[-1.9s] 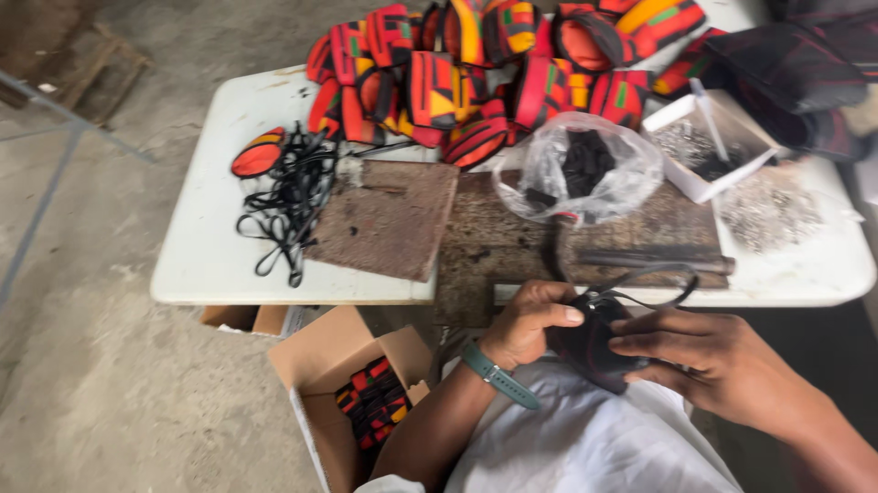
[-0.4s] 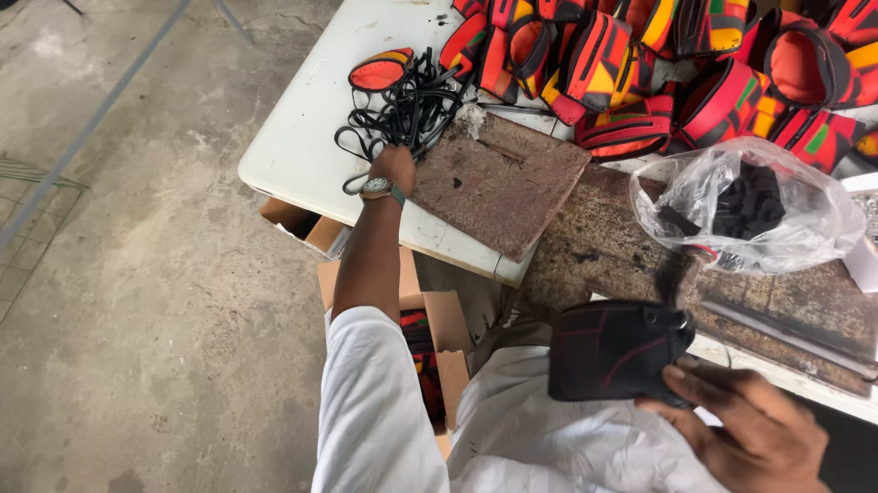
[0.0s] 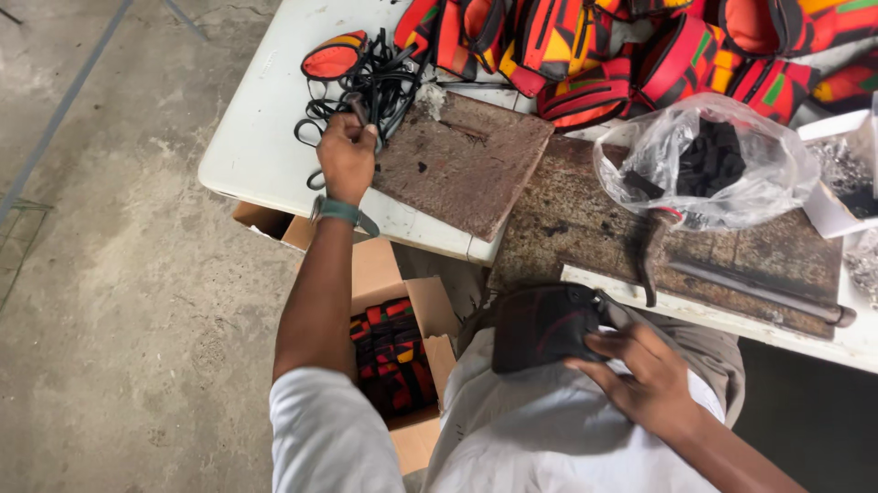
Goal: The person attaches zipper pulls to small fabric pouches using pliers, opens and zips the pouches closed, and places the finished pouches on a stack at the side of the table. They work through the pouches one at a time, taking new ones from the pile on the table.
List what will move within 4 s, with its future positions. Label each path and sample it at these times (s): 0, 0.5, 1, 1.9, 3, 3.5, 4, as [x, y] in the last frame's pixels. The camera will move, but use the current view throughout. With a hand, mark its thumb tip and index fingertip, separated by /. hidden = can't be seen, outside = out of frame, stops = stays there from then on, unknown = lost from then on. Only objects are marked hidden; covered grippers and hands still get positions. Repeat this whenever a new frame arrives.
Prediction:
black pouch with red stitching and strap: [546, 329] [533, 305] [539, 316] [545, 317] [534, 317] [550, 316] [525, 308]
small metal punch: [357, 108] [526, 261] [535, 277] [551, 284] [528, 269] [546, 275] [488, 268]
left hand: [380, 123]/[369, 121] [534, 274]/[533, 260] [541, 291]/[541, 275] [549, 296]/[547, 277] [540, 285]/[537, 281] [553, 283]/[545, 275] [495, 270]/[495, 270]
right hand: [573, 363]/[595, 341] [540, 340]/[550, 321] [602, 333]/[610, 301] [761, 278]/[779, 250] [616, 322]/[623, 310] [561, 356]/[580, 323] [544, 345]/[543, 318]

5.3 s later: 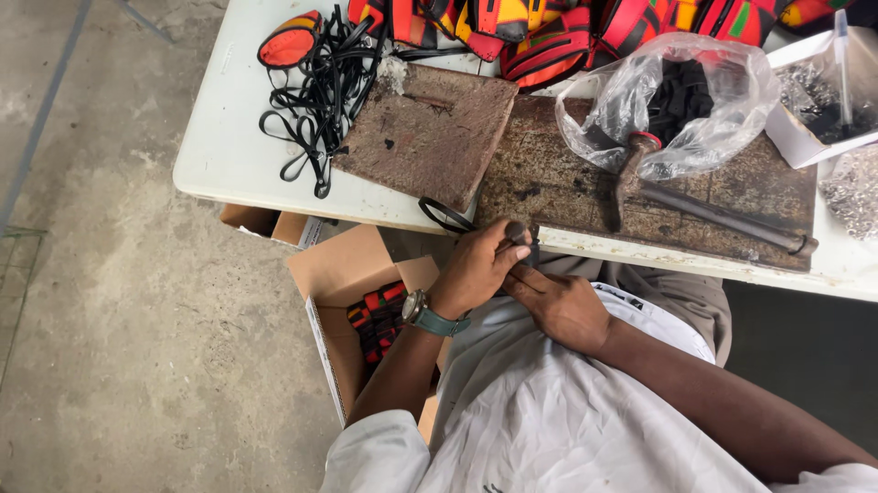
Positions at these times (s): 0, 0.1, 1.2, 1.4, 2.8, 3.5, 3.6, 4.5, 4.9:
black pouch with red stitching and strap: [523, 263] [524, 266] [524, 281] [525, 285] [650, 251] [641, 181] [630, 186] [612, 204] [579, 195]
metal hammer: [700, 210] [700, 210] [629, 213] [618, 214] hidden hidden hidden hidden hidden
small metal punch: [517, 234] [517, 238] [526, 249] [527, 251] hidden hidden hidden [547, 135] [547, 135]
left hand: [525, 248]/[523, 235] [526, 252]/[522, 239] [531, 263]/[528, 249] [529, 265]/[530, 247] [513, 139]/[513, 141] [552, 198]/[559, 126] [547, 209]/[550, 136] [552, 214]/[546, 165] [521, 200]/[526, 159]
right hand: [535, 303]/[507, 279] [536, 303]/[508, 281] [700, 207]/[728, 169] [639, 263]/[644, 233] [731, 291]/[757, 264] [746, 250]/[787, 197] [730, 258]/[733, 195] [788, 194]/[774, 176] [732, 206]/[752, 128]

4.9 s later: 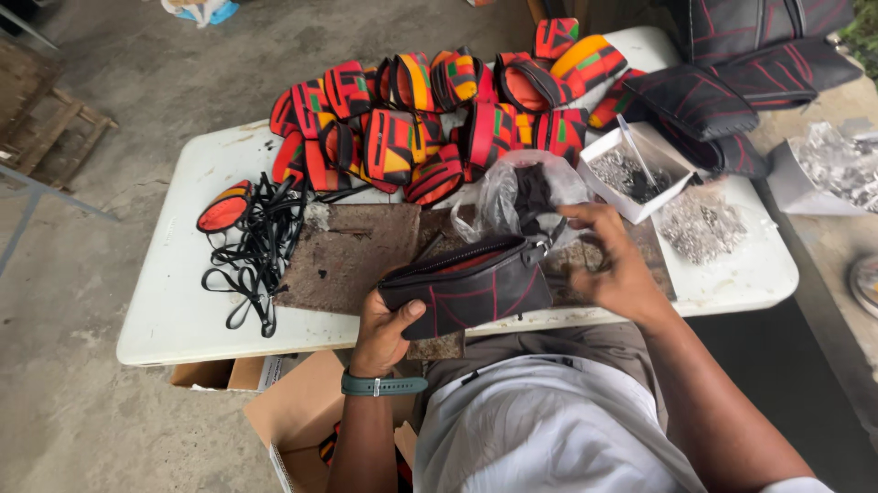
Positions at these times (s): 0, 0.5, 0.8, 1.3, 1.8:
black pouch with red stitching and strap: [466, 288] [430, 279] [457, 259] [444, 231] [618, 30]
left hand: [420, 303]/[420, 269] [382, 287]/[368, 257] [409, 280]/[394, 256] [401, 247]/[382, 223] [546, 70]/[544, 32]
right hand: [574, 270]/[561, 216] [647, 182]/[663, 167] [680, 178]/[691, 173] [719, 235]/[730, 192] unknown

